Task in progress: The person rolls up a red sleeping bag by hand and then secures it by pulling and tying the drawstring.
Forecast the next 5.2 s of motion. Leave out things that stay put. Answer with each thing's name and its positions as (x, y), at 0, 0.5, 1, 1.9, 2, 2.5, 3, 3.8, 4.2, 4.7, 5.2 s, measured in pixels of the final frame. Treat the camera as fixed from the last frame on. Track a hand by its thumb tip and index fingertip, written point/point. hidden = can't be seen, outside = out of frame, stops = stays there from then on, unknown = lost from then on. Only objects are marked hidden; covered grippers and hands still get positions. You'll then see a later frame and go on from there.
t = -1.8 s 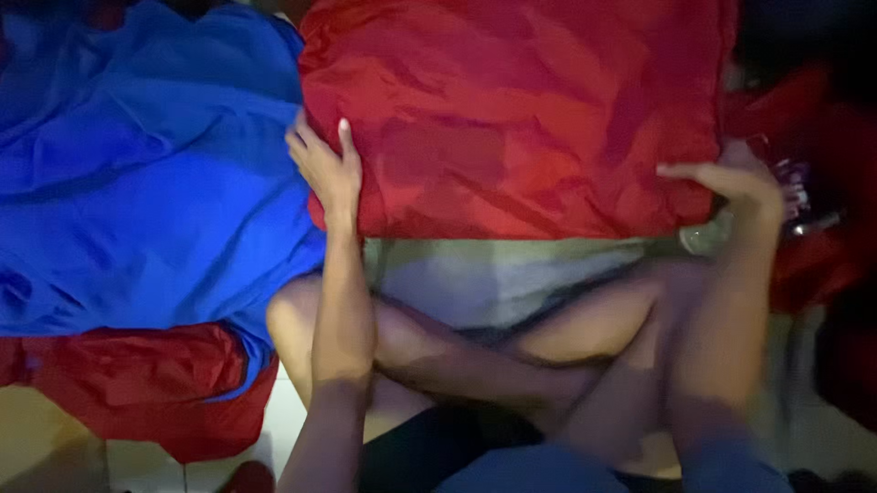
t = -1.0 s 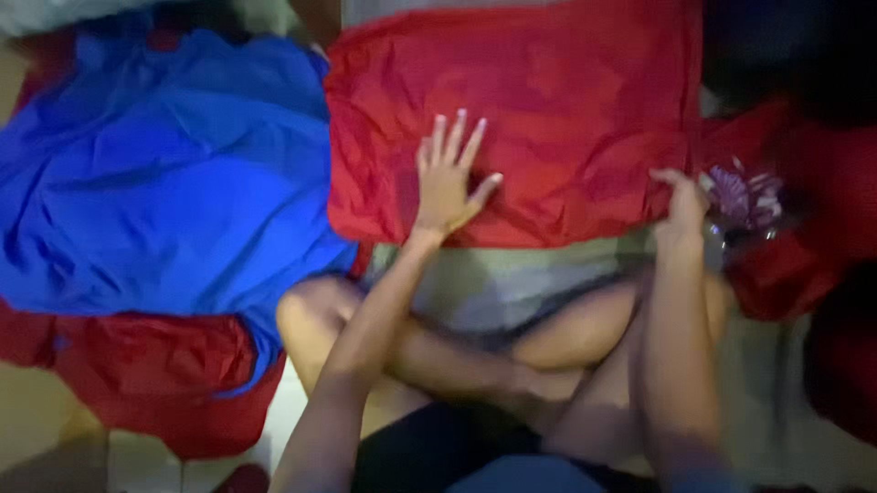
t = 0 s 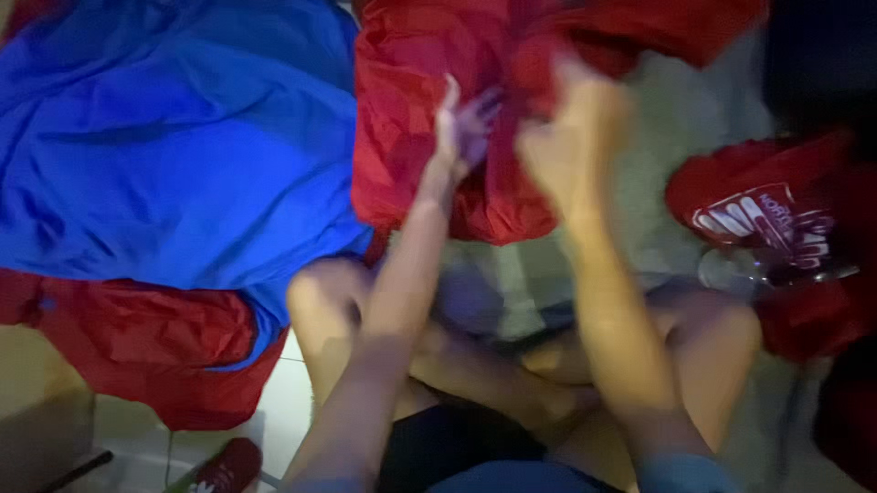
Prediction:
red sleeping bag with blue lining: (473, 96) (425, 124) (439, 136) (518, 164) (525, 161) (574, 151) (548, 156) (543, 171) (544, 167) (548, 203) (545, 186)
left hand: (445, 65)/(516, 77) (414, 138)/(395, 132) (414, 138)/(375, 146) (442, 188)/(367, 166) (440, 168)/(374, 147) (528, 86)/(505, 15) (469, 235)/(453, 176) (449, 198)/(415, 167) (481, 219)/(432, 170) (449, 246)/(443, 215) (466, 252)/(438, 230)
right hand: (532, 130)/(523, 97) (370, 240)/(372, 199) (483, 164)/(505, 172) (564, 144)/(637, 64) (572, 136)/(614, 95) (508, 264)/(498, 270) (560, 194)/(604, 178) (602, 182)/(624, 187) (568, 193)/(619, 159) (579, 195)/(614, 161) (547, 275)/(544, 209)

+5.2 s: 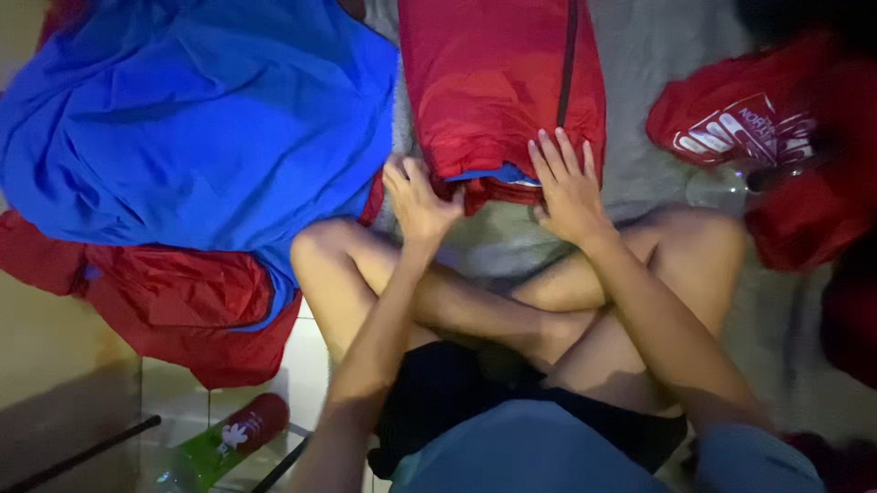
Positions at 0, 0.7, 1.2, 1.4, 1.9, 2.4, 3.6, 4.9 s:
red sleeping bag with blue lining: (503, 93) (504, 98) (503, 86) (516, 77) (482, 39) stops
red stuff sack with white logo: (724, 110) (724, 110) (724, 110) (728, 107) (506, 157) (521, 88) (503, 90) (523, 139)
left hand: (461, 198)/(430, 175) (465, 186)/(488, 145) (471, 191)/(475, 149) (478, 199)/(474, 150) (482, 155)/(465, 139) (472, 85)/(431, 77) (502, 159)/(499, 154) (449, 150)/(467, 133)
right hand: (540, 215)/(529, 146) (563, 204)/(530, 148) (553, 165)/(560, 124) (654, 116)/(722, 79) (550, 153)/(583, 129) (597, 86)/(606, 70) (531, 164)/(535, 149) (608, 106)/(588, 100)

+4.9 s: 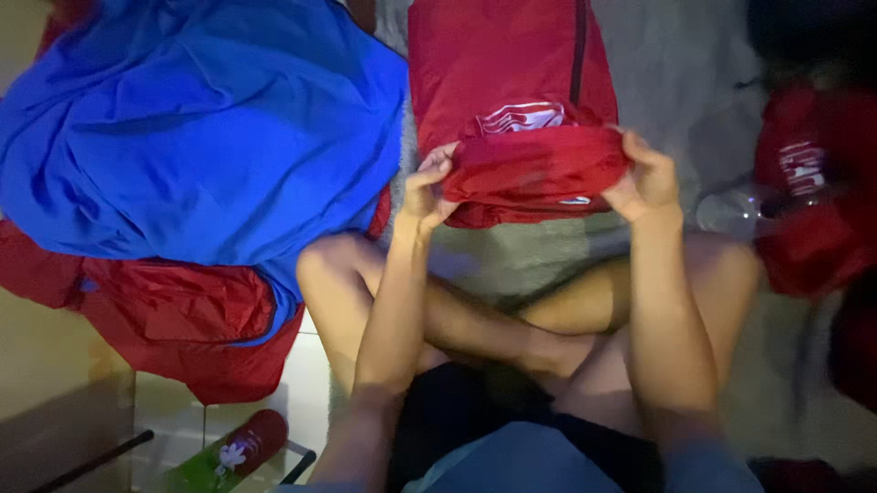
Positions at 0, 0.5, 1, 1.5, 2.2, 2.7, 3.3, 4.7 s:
red sleeping bag with blue lining: (507, 75) (507, 75) (507, 75) (501, 104) (519, 121) (522, 98) (516, 113) (520, 112)
red stuff sack with white logo: (534, 157) (517, 138) (415, 66) (353, 93) stops
left hand: (461, 168)/(479, 151) (474, 157)/(452, 128) (333, 138)/(328, 135) (445, 187)/(421, 152) (495, 206)/(509, 153) (498, 163)/(500, 131) (491, 183)/(492, 139) (492, 200)/(499, 133)
right hand: (623, 128)/(602, 121) (560, 168)/(582, 129) (507, 56)/(492, 16) (508, 200)/(500, 167) (540, 178)/(543, 160) (544, 158)/(549, 145) (536, 201)/(545, 147) (562, 169)/(554, 162)

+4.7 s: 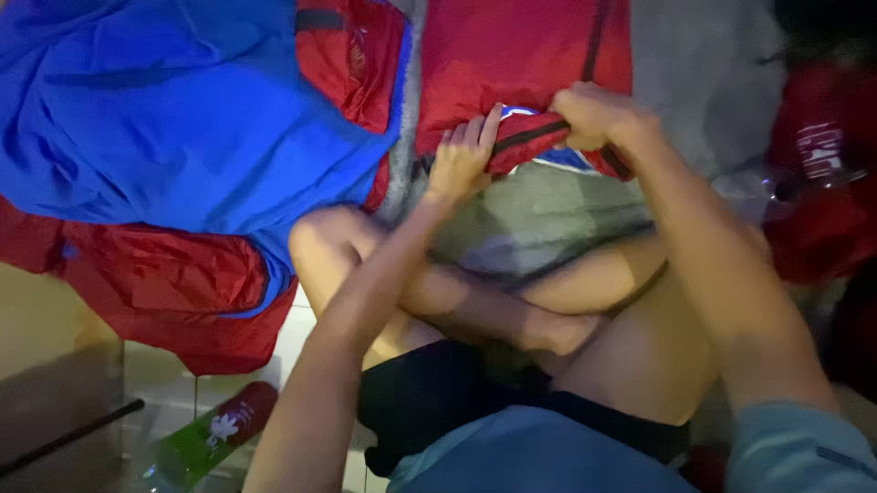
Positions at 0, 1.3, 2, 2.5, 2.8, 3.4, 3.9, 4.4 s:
red sleeping bag with blue lining: (528, 82) (531, 96) (532, 94) (534, 90) (531, 83) (527, 111) (526, 111) (532, 94)
left hand: (492, 178)/(503, 106) (487, 174)/(510, 135) (495, 161)/(499, 140) (492, 182)/(495, 152) (508, 162)/(493, 136) (528, 193)/(502, 134) (494, 172)/(487, 145) (511, 168)/(482, 124)
right hand: (567, 147)/(558, 140) (532, 174)/(549, 153) (543, 201)/(550, 124) (532, 197)/(548, 137) (526, 160)/(549, 134) (524, 179)/(553, 170) (518, 157)/(556, 165) (536, 197)/(533, 104)

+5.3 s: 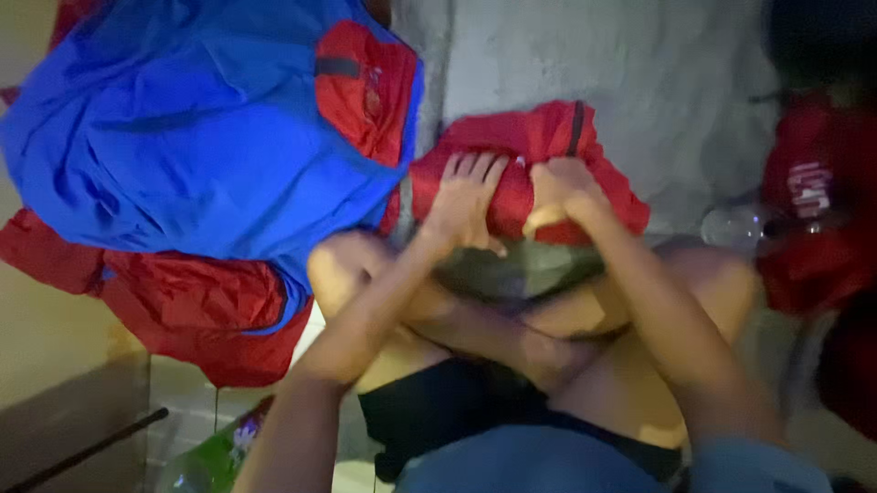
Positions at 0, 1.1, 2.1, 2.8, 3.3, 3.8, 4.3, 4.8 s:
red sleeping bag with blue lining: (528, 175) (539, 155) (540, 151) (530, 174) (544, 192) (538, 198) (541, 161) (516, 240)
red stuff sack with white logo: (366, 93) (366, 93) (366, 93) (366, 93) (366, 93) (366, 93) (354, 83) (475, 116)
left hand: (499, 250)/(504, 162) (521, 186)/(502, 165) (542, 189)/(526, 159) (503, 210)/(517, 187) (505, 222)/(533, 193) (497, 213)/(504, 181) (385, 108)/(357, 98) (455, 96)/(470, 96)
right hand: (528, 224)/(543, 197) (537, 237)/(513, 155) (529, 172)/(559, 192) (539, 190)/(552, 119) (588, 170)/(540, 155) (569, 176)/(548, 151) (520, 156)/(577, 71) (514, 250)/(494, 107)

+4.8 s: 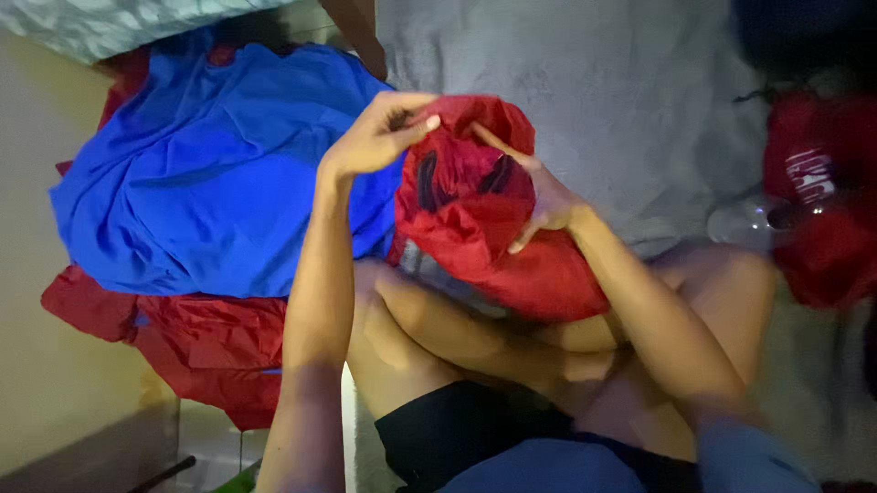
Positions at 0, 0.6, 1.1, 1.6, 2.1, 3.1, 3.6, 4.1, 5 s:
red sleeping bag with blue lining: (514, 253) (512, 233) (525, 244) (521, 241) (531, 239) (532, 221) (522, 235) (489, 248) (499, 254)
red stuff sack with white logo: (463, 144) (465, 105) (484, 117) (508, 116) (521, 114) (529, 104) (515, 115) (467, 148) (471, 155)
left hand: (441, 127)/(455, 126) (474, 214)/(492, 140) (525, 215)/(516, 155) (490, 178)/(543, 145) (507, 193)/(513, 136) (497, 194)/(476, 172) (546, 168)/(523, 141) (495, 189)/(488, 160) (488, 219)/(487, 204)
right hand: (512, 262)/(479, 134) (494, 222)/(498, 155) (505, 197)/(524, 152) (508, 248)/(538, 130) (514, 235)/(539, 147) (520, 165)/(544, 134) (527, 164)/(542, 156) (472, 192)/(480, 182) (502, 202)/(496, 177)

